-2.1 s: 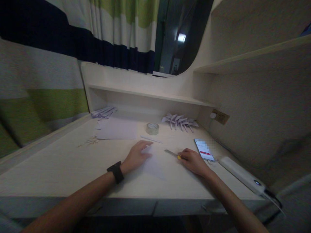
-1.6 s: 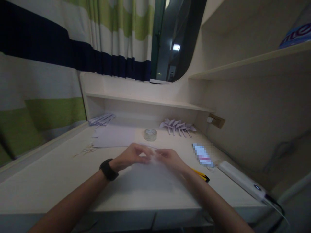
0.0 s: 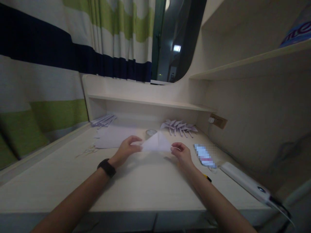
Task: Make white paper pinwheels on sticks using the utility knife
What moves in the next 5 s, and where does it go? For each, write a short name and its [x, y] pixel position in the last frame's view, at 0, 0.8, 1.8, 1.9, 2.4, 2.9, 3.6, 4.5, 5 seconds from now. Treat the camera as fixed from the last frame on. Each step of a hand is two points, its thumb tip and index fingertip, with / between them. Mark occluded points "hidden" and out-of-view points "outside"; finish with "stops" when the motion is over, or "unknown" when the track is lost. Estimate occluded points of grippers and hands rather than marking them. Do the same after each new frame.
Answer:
yellow utility knife: [207, 177] [207, 177] [207, 177] [207, 177] [207, 177] [207, 177] [185, 167] [173, 174] [172, 176]
folded white paper triangle: [157, 144] [146, 160] [148, 163] [148, 164] [148, 164] [148, 164] [150, 164] [151, 170] [146, 170]
left hand: [143, 148]/[142, 141] [141, 159]/[144, 154] [146, 176]/[149, 163] [144, 177]/[149, 164] [123, 182]/[126, 171] unknown
right hand: [171, 148]/[173, 146] [152, 180]/[149, 163] [156, 183]/[150, 167] [156, 183]/[150, 168] unknown

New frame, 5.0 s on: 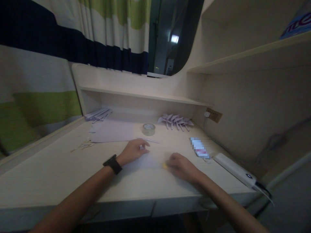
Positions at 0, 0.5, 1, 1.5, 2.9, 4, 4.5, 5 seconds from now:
left hand: [148, 151]/[149, 147] [147, 157]/[149, 143] [142, 157]/[148, 144] [140, 162]/[147, 153] [145, 157]/[146, 150] [152, 167]/[157, 159] [151, 167]/[155, 158] [151, 167]/[155, 158]
right hand: [169, 168]/[167, 168] [169, 168]/[166, 169] [169, 168]/[167, 169] [169, 168]/[167, 168] [168, 170]/[165, 170] [166, 171]/[162, 169] [162, 169]/[159, 167] [162, 169]/[158, 167]

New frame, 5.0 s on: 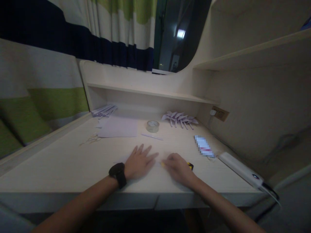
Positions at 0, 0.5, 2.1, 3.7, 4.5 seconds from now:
yellow utility knife: [170, 164] [170, 164] [180, 163] [182, 155] [181, 155]
left hand: [155, 162]/[158, 154] [154, 162]/[158, 154] [143, 144]/[146, 139] [146, 167]/[148, 171] [137, 153]/[129, 164]
right hand: [165, 165]/[161, 163] [165, 166]/[162, 163] [178, 164]/[175, 163] [178, 155]/[176, 153] [178, 155]/[175, 153]

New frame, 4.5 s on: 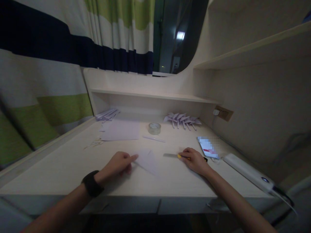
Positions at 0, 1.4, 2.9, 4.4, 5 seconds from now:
yellow utility knife: [184, 157] [176, 162] [175, 165] [176, 169] [175, 170]
folded white paper triangle: [146, 160] [157, 160] [158, 163] [154, 165] [152, 164]
left hand: [139, 155]/[131, 167] [150, 158]/[153, 159] [155, 150]/[159, 145] [162, 172]/[166, 160] unknown
right hand: [181, 157]/[178, 155] [174, 164]/[168, 160] [172, 167]/[168, 165] [173, 172]/[171, 172] [172, 172]/[170, 172]

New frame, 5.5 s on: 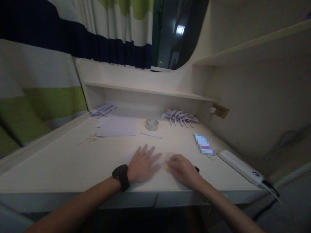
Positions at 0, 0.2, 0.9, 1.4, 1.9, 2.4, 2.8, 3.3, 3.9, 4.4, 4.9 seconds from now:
yellow utility knife: [173, 166] [173, 166] [173, 167] [173, 167] [172, 166] [171, 164] [171, 164] [178, 167] [180, 145] [176, 140] [176, 139]
folded white paper triangle: [147, 160] [147, 160] [148, 161] [149, 160] hidden hidden hidden [150, 160] [150, 156] [149, 153] [152, 151]
left hand: [161, 167]/[162, 155] [160, 167]/[162, 154] [153, 163]/[157, 152] [152, 162]/[155, 152] unknown
right hand: [169, 167]/[165, 166] [169, 168]/[164, 166] [167, 172]/[163, 170] [168, 168]/[164, 166] [167, 167]/[164, 166] [167, 166]/[165, 166] [167, 167]/[165, 166] [174, 170]/[172, 172] [172, 139]/[177, 141] [171, 131]/[176, 133] [159, 140]/[160, 139]

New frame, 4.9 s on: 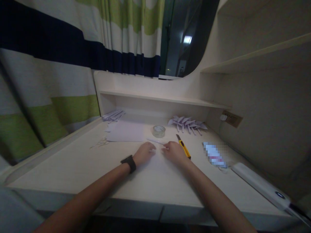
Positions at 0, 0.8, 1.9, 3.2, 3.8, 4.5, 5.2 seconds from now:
yellow utility knife: [183, 147] [182, 138] [165, 134] [188, 144] [188, 144] [179, 152] [179, 150]
folded white paper triangle: [158, 159] [157, 160] [158, 160] [158, 162] [159, 158] [160, 153] [155, 146]
left hand: [153, 152]/[156, 149] [159, 155]/[157, 148] [158, 133]/[162, 133] [154, 170]/[151, 169] [154, 157]/[155, 159] [155, 158]/[160, 155] [151, 153]/[155, 153]
right hand: [165, 147]/[166, 147] [180, 138]/[184, 139] [161, 144]/[158, 133] [181, 142]/[179, 142] [179, 142]/[178, 141] [167, 150]/[169, 144] [167, 147]/[169, 141]

